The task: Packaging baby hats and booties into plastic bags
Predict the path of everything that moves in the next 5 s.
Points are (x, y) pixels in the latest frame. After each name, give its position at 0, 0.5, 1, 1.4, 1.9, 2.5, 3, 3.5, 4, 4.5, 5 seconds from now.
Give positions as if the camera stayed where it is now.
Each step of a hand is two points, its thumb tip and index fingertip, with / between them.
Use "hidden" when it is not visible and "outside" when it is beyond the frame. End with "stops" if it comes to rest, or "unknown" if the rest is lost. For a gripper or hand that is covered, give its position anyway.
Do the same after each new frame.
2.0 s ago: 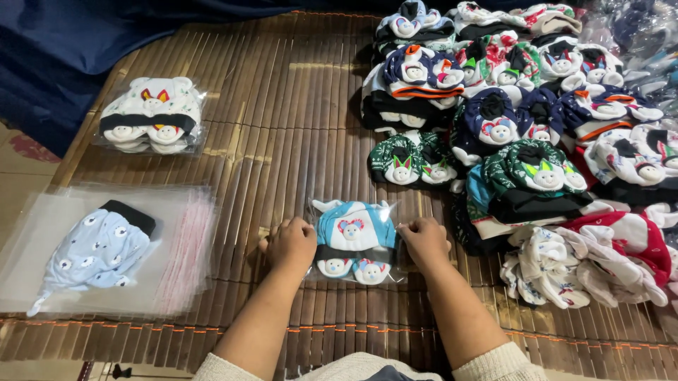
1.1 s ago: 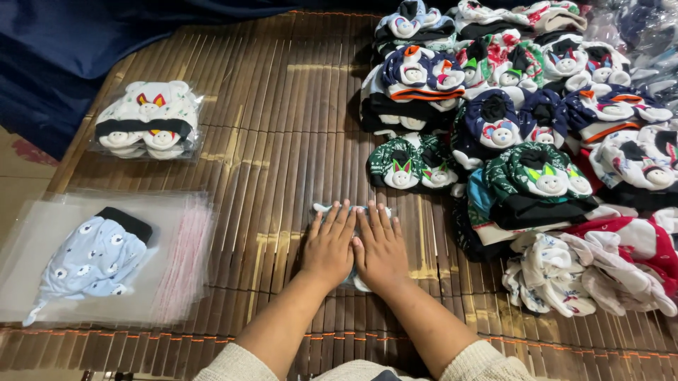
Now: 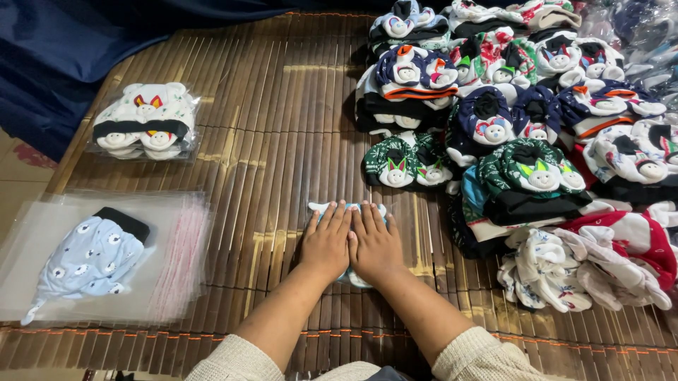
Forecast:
left hand: (348, 236)/(350, 209) (352, 236)/(349, 209) (346, 239)/(350, 206) (346, 239)/(344, 202) (332, 221)/(332, 198) (358, 243)/(343, 213) (361, 241)/(343, 211) (363, 236)/(343, 212) (349, 233)/(345, 203) (348, 231)/(339, 200) (353, 234)/(338, 206)
right hand: (351, 234)/(356, 209) (351, 237)/(355, 210) (352, 234)/(358, 209) (350, 235)/(361, 206) (360, 227)/(369, 200) (358, 246)/(356, 217) (360, 244)/(356, 215) (360, 245)/(358, 218) (356, 230)/(360, 203) stops

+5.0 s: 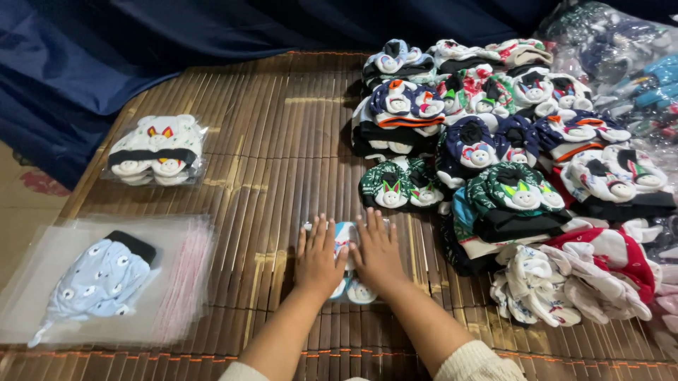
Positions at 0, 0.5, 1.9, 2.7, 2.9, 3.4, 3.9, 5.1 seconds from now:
bagged turquoise and white hat and booties set: (345, 259) (346, 260) (347, 264) (346, 269) (345, 273) (351, 269) (352, 276) (342, 283)
left hand: (347, 248)/(332, 221) (352, 255)/(337, 225) (348, 269)/(333, 235) (311, 263)/(297, 239) (285, 292)/(270, 275) (295, 296)/(329, 311) (305, 288)/(317, 286) (305, 305)/(301, 278)
right hand: (351, 246)/(358, 217) (352, 257)/(357, 226) (352, 270)/(363, 236) (337, 320)/(334, 268) (351, 323)/(340, 282) (359, 310)/(349, 274) (357, 327)/(345, 296) (388, 285)/(384, 261)

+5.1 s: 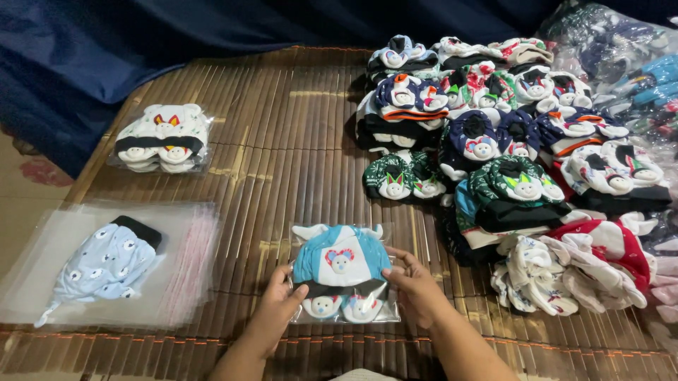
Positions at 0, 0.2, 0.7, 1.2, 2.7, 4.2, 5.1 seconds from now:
bagged turquoise and white hat and booties set: (342, 272) (341, 273) (335, 272) (296, 236) (149, 137) (143, 135) (143, 135)
left hand: (305, 292)/(302, 267) (304, 292)/(296, 270) (296, 290)/(293, 261) (261, 256)/(255, 226) (109, 134)/(92, 134) (338, 243)/(323, 214) (339, 249)/(322, 220)
right hand: (387, 275)/(383, 252) (384, 276)/(383, 253) (376, 278)/(379, 252) (359, 263)/(360, 246) (342, 278)/(347, 244) (344, 276)/(350, 245) (400, 195)/(394, 182)

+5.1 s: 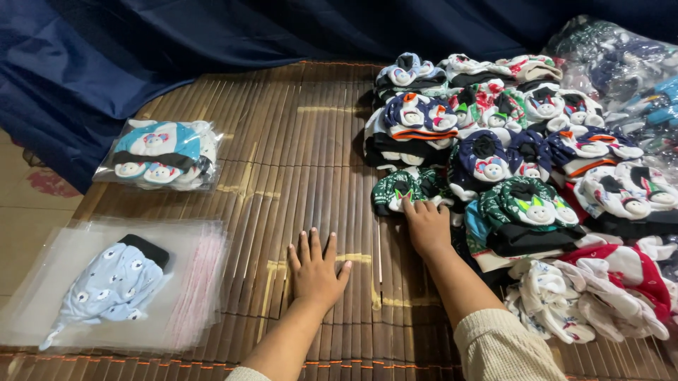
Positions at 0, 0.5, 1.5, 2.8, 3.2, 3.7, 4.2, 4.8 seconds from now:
green and white baby hat with black brim: (413, 175) (395, 201) (355, 260) (360, 278) stops
green patterned baby bootie: (396, 193) (374, 214) (342, 279) (293, 266) stops
green patterned baby bootie: (432, 188) (417, 212) (382, 268) (428, 257) stops
left hand: (350, 265)/(332, 236) (348, 263)/(329, 230) (352, 317)/(349, 273) (305, 297)/(308, 277) (354, 323)/(347, 290) (342, 319)/(335, 286) (343, 303)/(345, 286) (346, 300)/(350, 286)
right hand: (411, 211)/(405, 198) (390, 234)/(384, 219) (383, 312)/(372, 277) (430, 290)/(419, 260) (396, 317)/(378, 290) (391, 310)/(378, 286) (387, 306)/(377, 285) (389, 302)/(383, 277)

